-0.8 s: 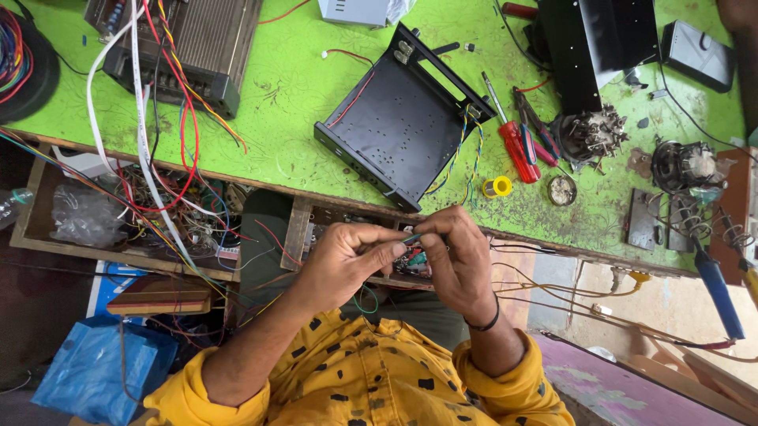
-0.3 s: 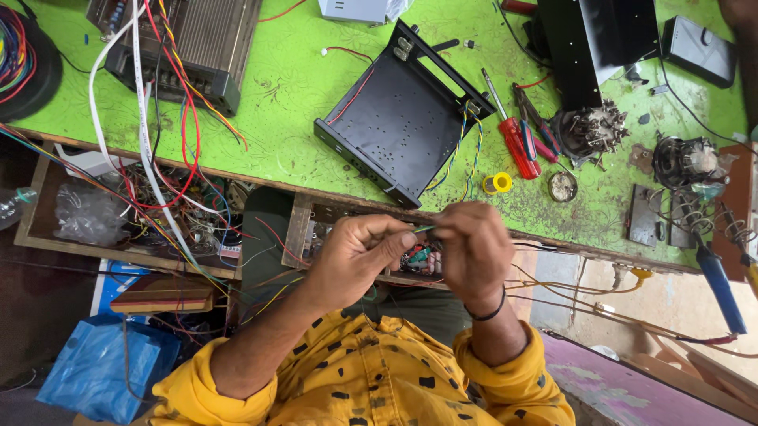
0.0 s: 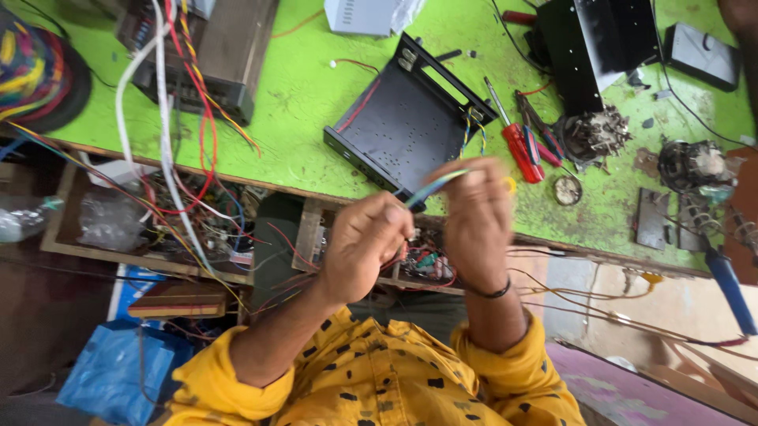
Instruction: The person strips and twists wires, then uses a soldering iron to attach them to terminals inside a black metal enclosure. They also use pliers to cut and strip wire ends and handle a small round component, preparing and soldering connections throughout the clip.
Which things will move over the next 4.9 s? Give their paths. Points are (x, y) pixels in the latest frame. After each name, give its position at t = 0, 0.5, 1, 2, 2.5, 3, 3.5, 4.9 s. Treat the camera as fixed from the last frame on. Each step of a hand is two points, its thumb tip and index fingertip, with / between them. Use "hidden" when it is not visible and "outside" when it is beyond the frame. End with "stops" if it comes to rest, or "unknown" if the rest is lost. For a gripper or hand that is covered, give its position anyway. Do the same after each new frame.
bunch of green, yellow and blue wires: (434, 186) (450, 150) (391, 108) (422, 135) (419, 148) (418, 162) (407, 202) (412, 242)
left hand: (392, 208)/(398, 233) (391, 168)/(398, 201) (358, 109)/(351, 106) (418, 130)/(414, 122) (418, 147)/(413, 138) (415, 165)/(412, 159) (358, 197)/(363, 215) (362, 290)/(360, 277)
right hand: (465, 174)/(449, 182) (505, 170)/(499, 174) (421, 106)/(426, 107) (437, 130)/(428, 127) (431, 140)/(425, 142) (424, 167)/(425, 160) (464, 203)/(463, 207) (466, 232)/(469, 234)

